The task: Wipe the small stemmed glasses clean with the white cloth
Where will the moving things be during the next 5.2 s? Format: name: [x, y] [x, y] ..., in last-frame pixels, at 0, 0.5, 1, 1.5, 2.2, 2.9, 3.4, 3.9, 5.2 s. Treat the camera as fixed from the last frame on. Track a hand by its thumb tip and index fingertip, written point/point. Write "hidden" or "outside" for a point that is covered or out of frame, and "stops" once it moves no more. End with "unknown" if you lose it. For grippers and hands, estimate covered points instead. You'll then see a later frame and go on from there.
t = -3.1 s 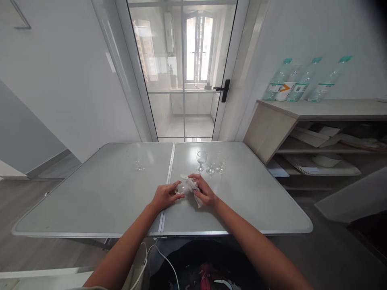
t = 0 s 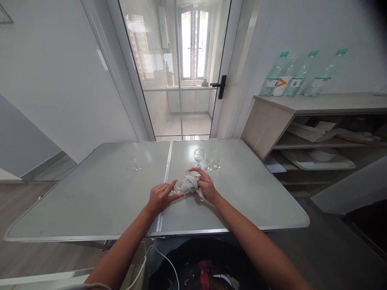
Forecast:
white cloth: [192, 183] [191, 184] [198, 177] [185, 187] [182, 190] [191, 193] [189, 191] [194, 189] [190, 194]
small stemmed glass: [181, 187] [180, 187] [180, 184] [181, 191] [179, 190] [184, 187] [182, 187] [178, 177] [180, 188]
left hand: [180, 194]/[178, 181] [179, 194]/[177, 181] [178, 192]/[175, 179] [180, 198]/[178, 185] [179, 192]/[178, 190] [178, 190]/[179, 186] [177, 190]/[178, 187] [174, 183]/[173, 181] [178, 188]/[178, 188]
right hand: [195, 186]/[187, 173] [193, 187]/[185, 174] [199, 179]/[195, 167] [187, 188]/[181, 182] [190, 189]/[182, 189] [187, 187]/[184, 184] [185, 185]/[183, 184] [191, 175]/[190, 183] [189, 176]/[186, 187]

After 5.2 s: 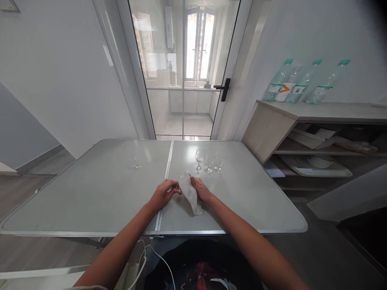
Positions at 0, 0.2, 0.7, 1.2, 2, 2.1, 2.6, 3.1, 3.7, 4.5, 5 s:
white cloth: [190, 194] [192, 193] [187, 186] [184, 191] [181, 199] [180, 195] [186, 188] [189, 179] [188, 181] [185, 187] [188, 182]
small stemmed glass: [180, 188] [177, 186] [175, 182] [172, 177] [171, 181] [170, 181] [170, 177] [169, 176] [169, 178] [168, 181] [167, 176]
left hand: [178, 188]/[179, 188] [179, 188]/[178, 180] [179, 187]/[179, 175] [174, 183]/[172, 170] [173, 183]/[171, 172] [174, 184]/[172, 172] [174, 183]/[170, 170] [172, 182]/[167, 170] [175, 186]/[170, 173] [173, 187]/[169, 173] [170, 181]/[164, 169]
right hand: [190, 176]/[186, 187] [189, 175]/[190, 184] [191, 169]/[189, 177] [182, 173]/[182, 172] [172, 190]/[173, 187] [173, 189]/[174, 187] [181, 178]/[181, 181] [192, 170]/[189, 171] [191, 171]/[192, 179] [185, 174]/[185, 176] [188, 171]/[188, 173]

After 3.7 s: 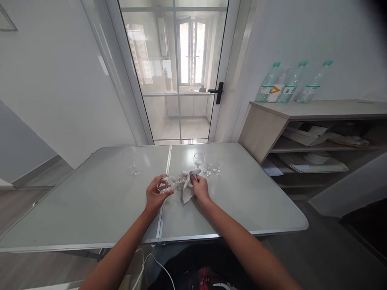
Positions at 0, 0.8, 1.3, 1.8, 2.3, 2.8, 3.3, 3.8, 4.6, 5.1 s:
white cloth: [187, 185] [185, 192] [187, 186] [184, 190] [187, 187] [175, 198] [203, 192] [215, 189] [205, 195] [196, 182]
small stemmed glass: [168, 184] [168, 186] [166, 181] [167, 182] [163, 180] [168, 184] [204, 181] [214, 177] stops
small stemmed glass: [134, 168] [134, 168] [134, 168] [134, 168] [134, 168] [134, 168] [134, 168] [134, 168] [156, 173] [175, 188]
left hand: [174, 190]/[168, 178] [173, 192]/[168, 178] [169, 186]/[163, 175] [169, 186]/[164, 175] [167, 183]/[161, 172] [173, 187]/[169, 172] [150, 177]/[145, 175] [142, 174]/[122, 173] [159, 176]/[156, 171] [175, 194]/[172, 185]
right hand: [190, 175]/[191, 182] [184, 178]/[184, 181] [187, 175]/[187, 177] [186, 178]/[185, 180] [189, 191]/[181, 180] [179, 205]/[170, 191] [207, 200]/[201, 188] [222, 194]/[215, 186] [209, 181]/[209, 185] [197, 179]/[196, 182]

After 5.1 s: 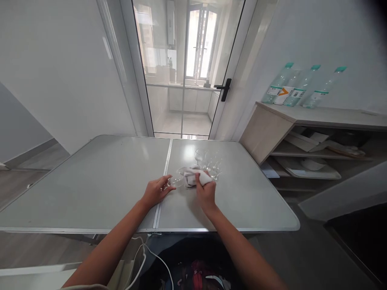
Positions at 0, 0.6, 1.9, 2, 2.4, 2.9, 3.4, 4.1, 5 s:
white cloth: [197, 177] [188, 186] [186, 189] [186, 185] [183, 182] [186, 183] [187, 178] [187, 183] [184, 187]
left hand: [174, 188]/[172, 178] [174, 190]/[174, 180] [176, 193]/[178, 183] [175, 191]/[177, 181] [174, 188]/[175, 178] [175, 190]/[176, 180] [174, 189]/[175, 179] [174, 191]/[175, 181] [172, 189]/[174, 186]
right hand: [198, 174]/[196, 177] [193, 191]/[177, 183] [195, 198]/[180, 177] [192, 194]/[184, 169] [191, 191]/[178, 172] [193, 189]/[181, 173] [194, 186]/[182, 165] [195, 190]/[184, 172] [185, 173]/[182, 177]

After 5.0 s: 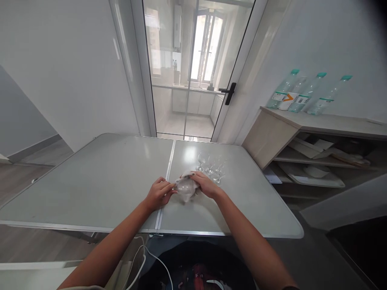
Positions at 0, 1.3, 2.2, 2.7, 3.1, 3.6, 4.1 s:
white cloth: [186, 188] [176, 175] [171, 176] [175, 180] [171, 189] [177, 182] [180, 183]
small stemmed glass: [183, 187] [171, 178] [167, 179] [170, 176] [165, 175] stops
left hand: [174, 189]/[176, 187] [167, 179]/[167, 184] [165, 179]/[166, 183] [170, 186]/[171, 190] [164, 176]/[169, 169] [164, 176]/[165, 167] [169, 181]/[164, 167]
right hand: [188, 175]/[185, 178] [178, 180]/[176, 166] [173, 176]/[164, 177] [173, 185]/[172, 178] [171, 185]/[170, 187] [178, 177]/[176, 179] [176, 179]/[177, 178]

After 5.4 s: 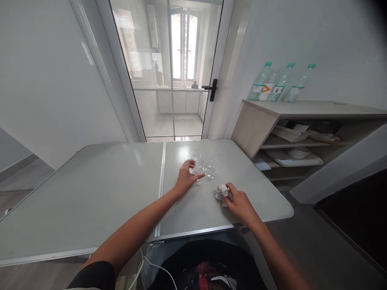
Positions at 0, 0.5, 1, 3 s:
white cloth: [222, 193] [238, 192] [242, 191] hidden
round-bowled stemmed glass: [194, 157] [194, 157] [194, 157] [112, 174]
left hand: [204, 174]/[196, 165] [208, 171]/[199, 164] [200, 162]/[197, 159] [108, 171]/[111, 173]
right hand: [224, 195]/[222, 191] [238, 186]/[241, 181] [222, 160]/[218, 159] unknown

